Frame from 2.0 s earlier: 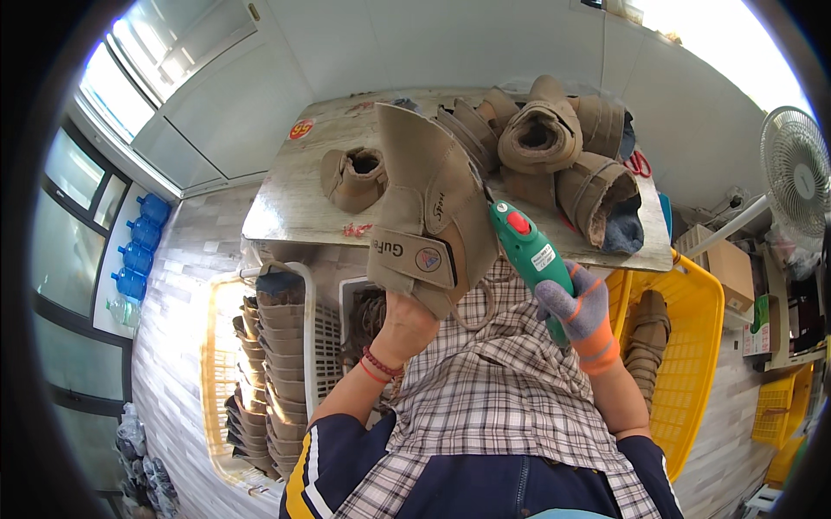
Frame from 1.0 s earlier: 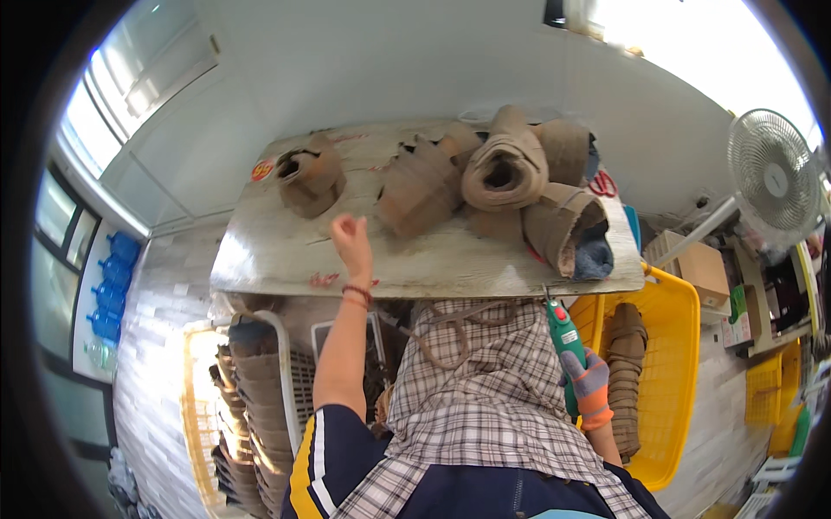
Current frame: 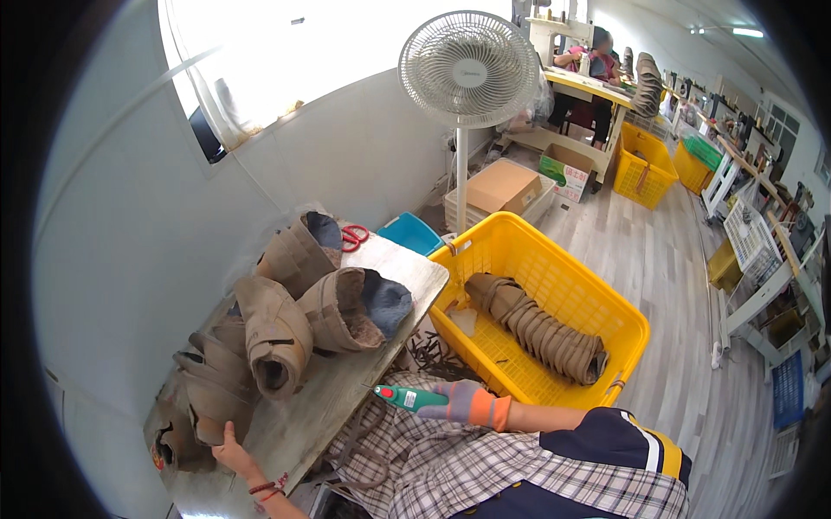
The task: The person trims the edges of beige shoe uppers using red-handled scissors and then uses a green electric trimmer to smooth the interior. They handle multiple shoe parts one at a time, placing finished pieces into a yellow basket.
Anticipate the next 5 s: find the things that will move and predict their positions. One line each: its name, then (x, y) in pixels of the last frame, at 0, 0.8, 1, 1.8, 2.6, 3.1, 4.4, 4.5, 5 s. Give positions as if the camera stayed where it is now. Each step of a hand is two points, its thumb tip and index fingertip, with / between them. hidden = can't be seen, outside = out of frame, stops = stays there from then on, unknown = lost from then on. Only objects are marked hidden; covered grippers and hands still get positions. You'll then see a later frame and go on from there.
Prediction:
green electric trimmer: (413, 398) (382, 394) (365, 414) (394, 418) (376, 455) (357, 456) (372, 394) stops
beige shoe upper: (218, 402) (212, 511) outside outside outside outside outside outside (150, 429)
beige shoe upper: (216, 372) (212, 454) (233, 466) (290, 455) (272, 470) (241, 468) (181, 479) (160, 442) (157, 367)
left hand: (226, 422)/(220, 419) (206, 512)/(202, 496) outside/(223, 516) (267, 508)/(264, 493) outside/(262, 513) outside outside (213, 493)/(198, 488) (168, 398)/(165, 413)
right hand: (421, 416)/(433, 402) (400, 416)/(395, 387) (388, 434)/(373, 402) (417, 430)/(396, 400) (404, 472)/(378, 441) (389, 481)/(366, 443) (392, 410)/(395, 400) (396, 414)/(398, 401) (394, 412)/(395, 395)

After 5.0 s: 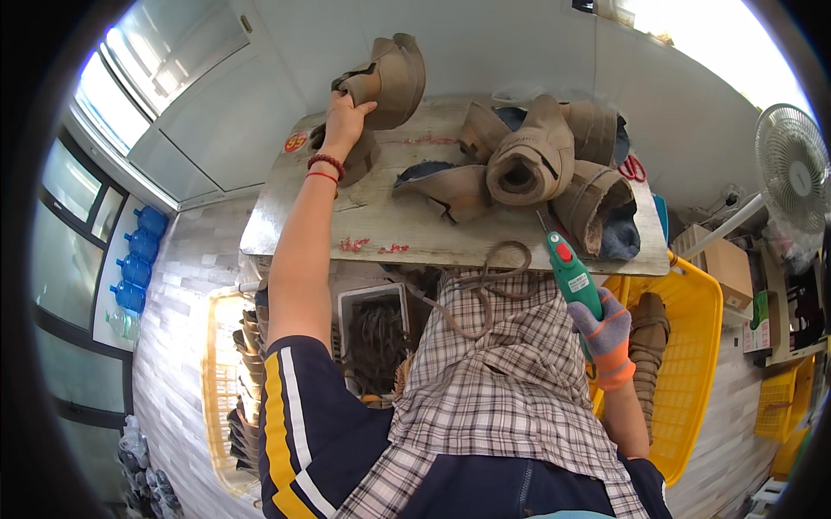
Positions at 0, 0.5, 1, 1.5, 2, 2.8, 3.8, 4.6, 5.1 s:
green electric trimmer: (573, 275) (577, 278) (567, 267) (533, 281) (520, 283) (508, 286) (513, 264) (542, 244) (512, 300)
beige shoe upper: (380, 86) (368, 87) (352, 146) (374, 206) (394, 216) (388, 221) (395, 207) (419, 236) (417, 237)
beige shoe upper: (408, 71) (404, 92) (445, 96) stops
left hand: (381, 102)/(360, 110) (362, 75)/(358, 79) (286, 138)/(298, 129) (312, 208)/(321, 199) (327, 224)/(337, 213) (329, 243)/(343, 211) (419, 298)/(426, 289) (430, 315)/(432, 292) (420, 297)/(422, 276)
right hand: (570, 307)/(577, 297) (572, 310)/(581, 301) (557, 300)/(585, 270) (531, 311)/(559, 277) (514, 315)/(540, 278) (507, 328)/(525, 283) (512, 310)/(528, 276) (540, 285)/(547, 271) (510, 337)/(527, 302)

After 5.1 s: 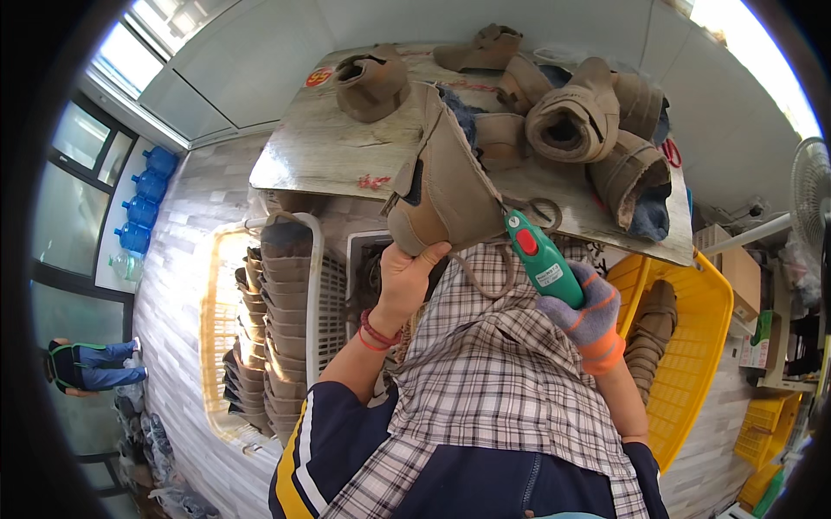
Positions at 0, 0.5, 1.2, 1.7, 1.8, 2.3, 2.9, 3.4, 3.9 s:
green electric trimmer: (543, 262) (549, 240) (569, 286) (563, 298) (569, 297) (581, 304) (588, 303) (582, 306) (576, 304)
beige shoe upper: (441, 182) (444, 178) (391, 43) (364, 80) stops
beige trimmed strip: (493, 266) (493, 266) (493, 266) (554, 232) (564, 232) (597, 248) (599, 269) (572, 280) (532, 262)
left hand: (443, 245)/(447, 222) (457, 255)/(474, 234) (389, 72)/(378, 56) (474, 197)/(461, 182) (477, 201)/(463, 180) (512, 244)/(508, 206) (529, 293)/(549, 262) (512, 283)/(511, 279) (473, 260)/(462, 257)
right hand: (535, 302)/(557, 267) (545, 281)/(558, 258) (565, 312)/(574, 307) (556, 325)/(571, 313) (560, 324)/(571, 314) (570, 329)/(581, 318) (576, 328)/(587, 322) (572, 331)/(583, 324) (565, 331)/(580, 318)

